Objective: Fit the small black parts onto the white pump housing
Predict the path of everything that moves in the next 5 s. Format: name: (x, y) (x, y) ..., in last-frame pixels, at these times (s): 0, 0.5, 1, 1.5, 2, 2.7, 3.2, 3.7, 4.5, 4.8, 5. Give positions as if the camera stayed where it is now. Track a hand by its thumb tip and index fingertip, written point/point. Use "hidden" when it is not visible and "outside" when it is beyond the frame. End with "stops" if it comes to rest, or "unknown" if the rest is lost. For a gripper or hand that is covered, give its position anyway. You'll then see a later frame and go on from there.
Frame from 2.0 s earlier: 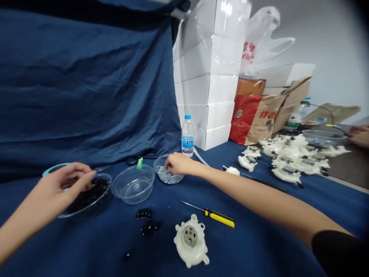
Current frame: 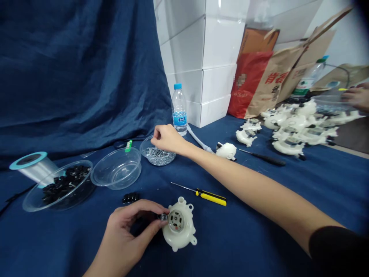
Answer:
small black plastic part: (164, 218) (165, 218) (167, 219) (165, 219) (161, 217) (161, 219) (158, 215) (153, 210) (161, 217) stops
small silver screw: hidden (155, 139) (164, 180) (163, 196) (160, 206) (163, 197) (165, 189) (167, 183) (169, 183) (167, 185) (166, 186)
right hand: (150, 138)/(153, 137) (153, 137)/(154, 134) (162, 184)/(163, 173) (163, 201)/(161, 196) (159, 206)/(155, 206) (162, 199)/(158, 197) (162, 193)/(161, 189) (166, 186)/(165, 180) (167, 188)/(167, 182) (166, 191)/(166, 184) (165, 193)/(166, 185)

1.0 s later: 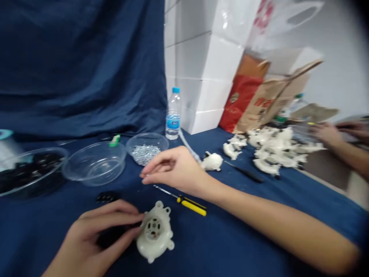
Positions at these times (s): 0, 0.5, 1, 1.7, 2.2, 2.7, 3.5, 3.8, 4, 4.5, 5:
small black plastic part: (139, 224) (137, 224) (132, 222) (132, 223) (129, 219) (125, 213) (133, 222) (135, 221) (135, 221) (138, 226) (135, 221)
small silver screw: (142, 180) (139, 198) (133, 209) (138, 200) (142, 191) (146, 184) (147, 184) (145, 187) (144, 188) (144, 192) (145, 207)
left hand: (136, 230)/(145, 222) (136, 227)/(142, 221) (141, 223)/(140, 217) (134, 226)/(136, 219) (130, 223)/(133, 212) (125, 217)/(129, 210) (129, 220)/(141, 215) (131, 221)/(142, 220) (134, 220)/(144, 218) (134, 228)/(146, 223) (134, 232)/(145, 224)
right hand: (140, 185)/(143, 173) (137, 204)/(136, 197) (132, 209)/(127, 209) (136, 201)/(133, 199) (138, 194)/(138, 190) (144, 188)/(144, 181) (145, 190)/(146, 183) (143, 193)/(144, 185) (141, 195)/(144, 187) (141, 195)/(143, 190) (140, 213)/(139, 203)

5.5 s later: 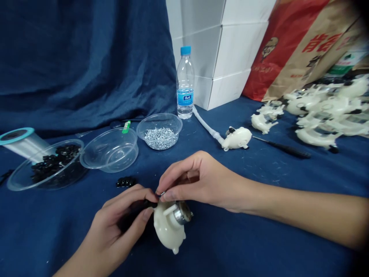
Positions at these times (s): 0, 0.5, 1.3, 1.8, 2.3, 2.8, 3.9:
small black plastic part: (153, 205) (149, 202) (146, 203) (147, 203) (147, 204) (147, 205) (144, 205)
small silver screw: (162, 194) (164, 193) (154, 202) (154, 202) (154, 204) (153, 204) hidden
left hand: (151, 205)/(159, 197) (152, 204)/(155, 199) (153, 204)/(153, 197) (154, 205)/(153, 201) (156, 206)/(153, 203) (155, 207)/(150, 204) (155, 210)/(148, 206)
right hand: (161, 203)/(158, 193) (162, 199)/(159, 189) (151, 204)/(148, 198) (155, 201)/(150, 199) (157, 200)/(150, 201) (155, 202)/(150, 201) (150, 203)/(150, 202)

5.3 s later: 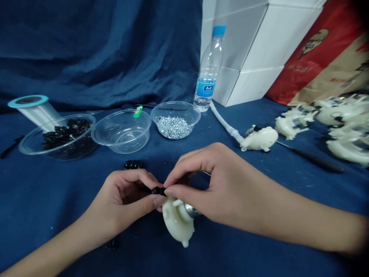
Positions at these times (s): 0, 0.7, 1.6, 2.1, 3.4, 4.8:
left hand: (167, 198)/(162, 193) (165, 200)/(161, 196) (170, 205)/(162, 196) (167, 197)/(164, 195) (162, 199)/(159, 189) (166, 197)/(168, 190)
right hand: (172, 185)/(163, 195) (167, 187)/(166, 198) (171, 191)/(173, 202) (173, 198)/(175, 205) (181, 167)/(176, 179) (170, 188)/(172, 198)

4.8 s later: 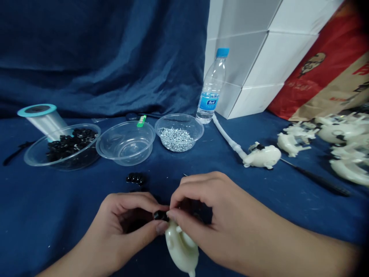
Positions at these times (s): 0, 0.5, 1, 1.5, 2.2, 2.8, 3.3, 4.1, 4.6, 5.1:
white pump housing with motor: (182, 245) (182, 245) (180, 244) (179, 246) (177, 246) (178, 246) (177, 246) (176, 248) stops
left hand: (168, 220)/(172, 213) (167, 220)/(171, 217) (169, 220)/(176, 209) (169, 229)/(174, 214) (167, 227)/(172, 215) (169, 225)/(171, 216) (169, 227)/(170, 218) (170, 224)/(175, 204) (169, 227)/(174, 214) (169, 230)/(174, 211)
right hand: (173, 210)/(175, 222) (170, 211)/(178, 219) (175, 209)/(175, 222) (172, 208)/(172, 224) (170, 212)/(174, 225) (174, 211)/(172, 221) (168, 208)/(173, 223) (173, 215)/(172, 224) (169, 211)/(175, 228) (170, 217)/(174, 236)

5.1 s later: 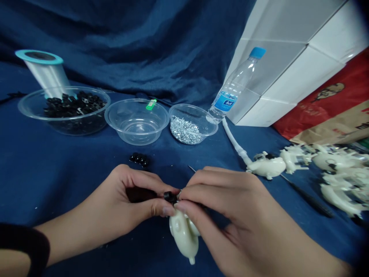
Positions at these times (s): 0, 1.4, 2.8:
white pump housing with motor: (184, 232) (181, 227) (161, 226)
small black plastic part: (170, 197) (173, 193) (174, 190)
left hand: (178, 216)/(189, 198) (175, 188)/(182, 191) (166, 191)/(177, 197)
right hand: (183, 203)/(183, 223) (181, 193)/(177, 202) (172, 200)/(175, 185)

